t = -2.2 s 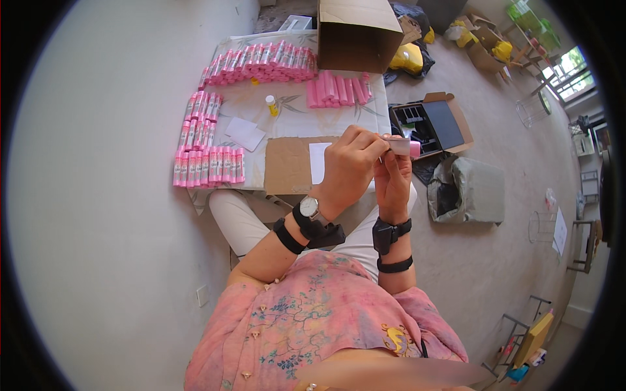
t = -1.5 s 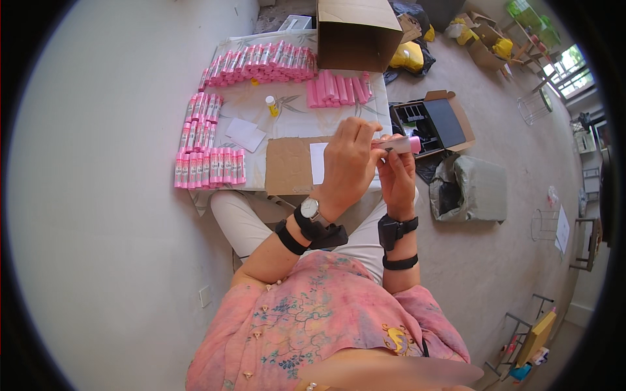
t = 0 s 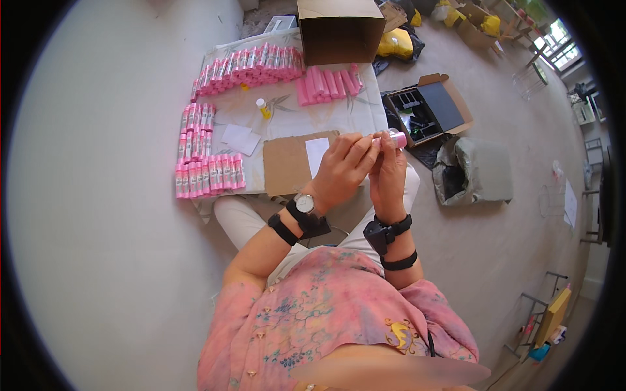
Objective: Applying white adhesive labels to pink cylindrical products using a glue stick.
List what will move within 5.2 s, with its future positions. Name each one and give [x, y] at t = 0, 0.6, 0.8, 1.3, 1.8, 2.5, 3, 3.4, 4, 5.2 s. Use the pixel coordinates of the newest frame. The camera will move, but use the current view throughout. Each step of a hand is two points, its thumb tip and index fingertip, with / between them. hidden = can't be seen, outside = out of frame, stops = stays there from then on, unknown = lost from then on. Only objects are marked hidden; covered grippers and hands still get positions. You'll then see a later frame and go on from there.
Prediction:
pink roll with printed label: [382, 143] [368, 149] [366, 149] [362, 148] [361, 148] [353, 154] [322, 162] [290, 160] [276, 168] [246, 165]
left hand: [368, 160]/[378, 141] [347, 168]/[361, 147] [341, 170]/[356, 150] [341, 169]/[345, 155] [342, 169]/[338, 159] [337, 175]/[333, 164] [315, 182]/[307, 174] [289, 167]/[274, 155] [290, 176]/[287, 167] [257, 178]/[250, 176]
right hand: [389, 136]/[377, 136] [384, 140]/[363, 141] [383, 138]/[360, 141] [386, 139]/[357, 141] [369, 140]/[351, 142] [369, 145]/[347, 149] [355, 154]/[333, 154] [327, 162]/[319, 158] [311, 173]/[305, 177] [326, 182]/[321, 180]

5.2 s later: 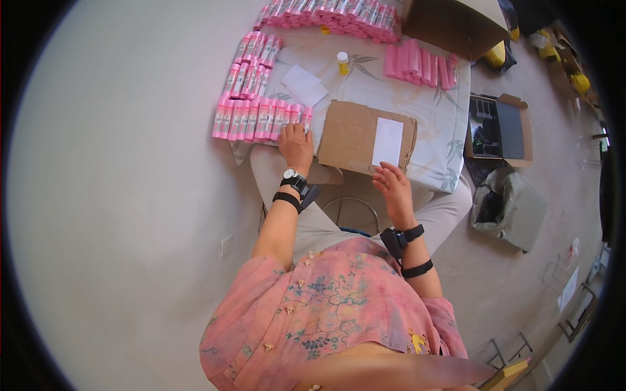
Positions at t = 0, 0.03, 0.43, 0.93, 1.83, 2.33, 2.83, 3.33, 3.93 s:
pink roll: [390, 61] [390, 61] [390, 61] [390, 61] [394, 45] [415, 59] [410, 149] [440, 174] [436, 177]
left hand: [310, 133]/[303, 129] [310, 133]/[304, 130] [322, 122]/[316, 118] [407, 64]/[398, 57] [404, 60]/[391, 54] [409, 64]/[405, 66] [394, 164]/[397, 155] [379, 168]/[382, 156] [383, 164]/[385, 156]
right hand: [386, 169]/[380, 163] [387, 169]/[381, 163] [403, 166]/[397, 161] [413, 166]/[408, 161] [419, 170]/[415, 164] [422, 170]/[418, 162] [420, 157]/[413, 144] [450, 172]/[440, 163] [446, 176]/[437, 169]

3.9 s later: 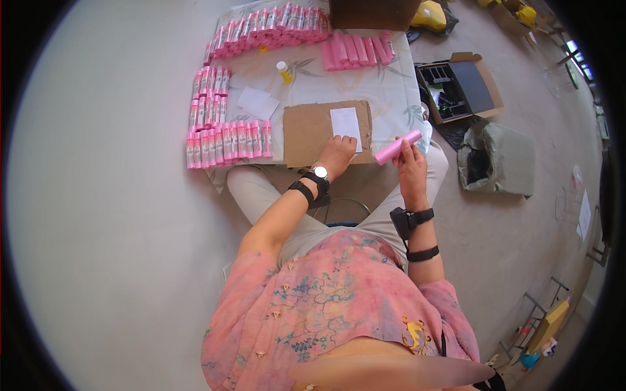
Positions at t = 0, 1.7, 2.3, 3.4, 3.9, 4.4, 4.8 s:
pink roll: [398, 147] [390, 152] [392, 148] [320, 156] [316, 147] stops
white paper label: [345, 128] [346, 129] [325, 132] [308, 141] stops
left hand: [350, 156]/[349, 147] [360, 159]/[355, 147] [326, 135]/[323, 135] [306, 161]/[308, 154] [303, 143]/[301, 147] [301, 147]/[297, 144] [304, 152]/[303, 144]
right hand: [407, 141]/[397, 139] [395, 146]/[386, 144] [397, 142]/[388, 141] [333, 149]/[332, 145] [329, 140]/[330, 146] stops

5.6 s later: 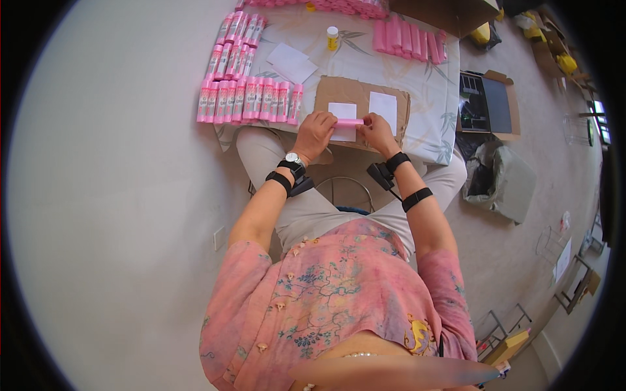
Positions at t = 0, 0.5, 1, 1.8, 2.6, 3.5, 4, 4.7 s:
left hand: [333, 129]/[335, 121] [333, 131]/[335, 126] [331, 130]/[335, 125] [332, 141]/[335, 130] [337, 142]/[338, 136] [336, 143]/[337, 137] [336, 132]/[338, 125] [337, 123]/[335, 118]

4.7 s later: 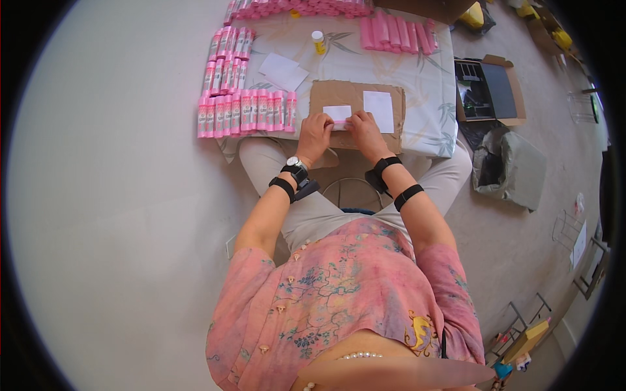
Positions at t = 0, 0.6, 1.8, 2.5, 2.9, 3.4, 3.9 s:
pink roll: [336, 124] [334, 125] [337, 119] [336, 116] [337, 106] [362, 96] [444, 123]
white paper label: [337, 117] [335, 118] [338, 115] [341, 113] [339, 104] [363, 92] [438, 109]
left hand: [332, 126]/[330, 122] [318, 117]/[321, 112] [331, 123]/[338, 117] [336, 118]/[341, 113] [334, 110]/[339, 102] [361, 99]/[362, 87] [429, 141]/[450, 120]
right hand: [347, 129]/[348, 121] [347, 124]/[347, 120] [351, 126]/[346, 117] [347, 134]/[346, 125] [341, 121]/[337, 109] [371, 105]/[365, 92] [442, 131]/[440, 109]

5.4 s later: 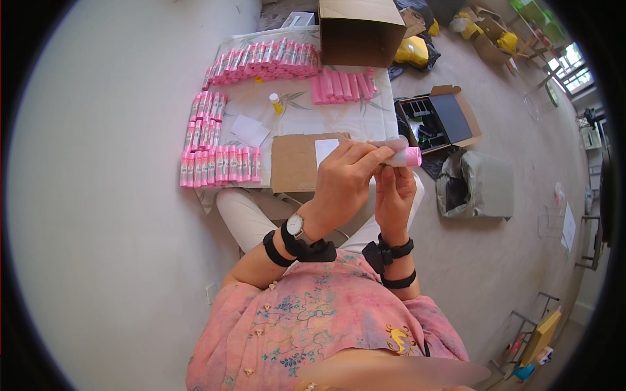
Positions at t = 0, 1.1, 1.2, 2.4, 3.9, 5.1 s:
pink roll: [390, 157] [389, 161] [389, 160] [388, 153] [402, 166] [406, 183]
white paper label: [391, 152] [392, 156] [392, 155] [390, 151] [404, 166] [408, 182]
left hand: [372, 166]/[388, 150] [371, 168]/[383, 155] [372, 168]/[384, 155] [374, 159]/[379, 147] [385, 185]/[396, 166] [384, 189]/[393, 174]
right hand: [389, 170]/[387, 146] [390, 172]/[388, 151] [391, 172]/[389, 152] [389, 165]/[391, 142] [401, 179]/[397, 155] [392, 195]/[404, 173]

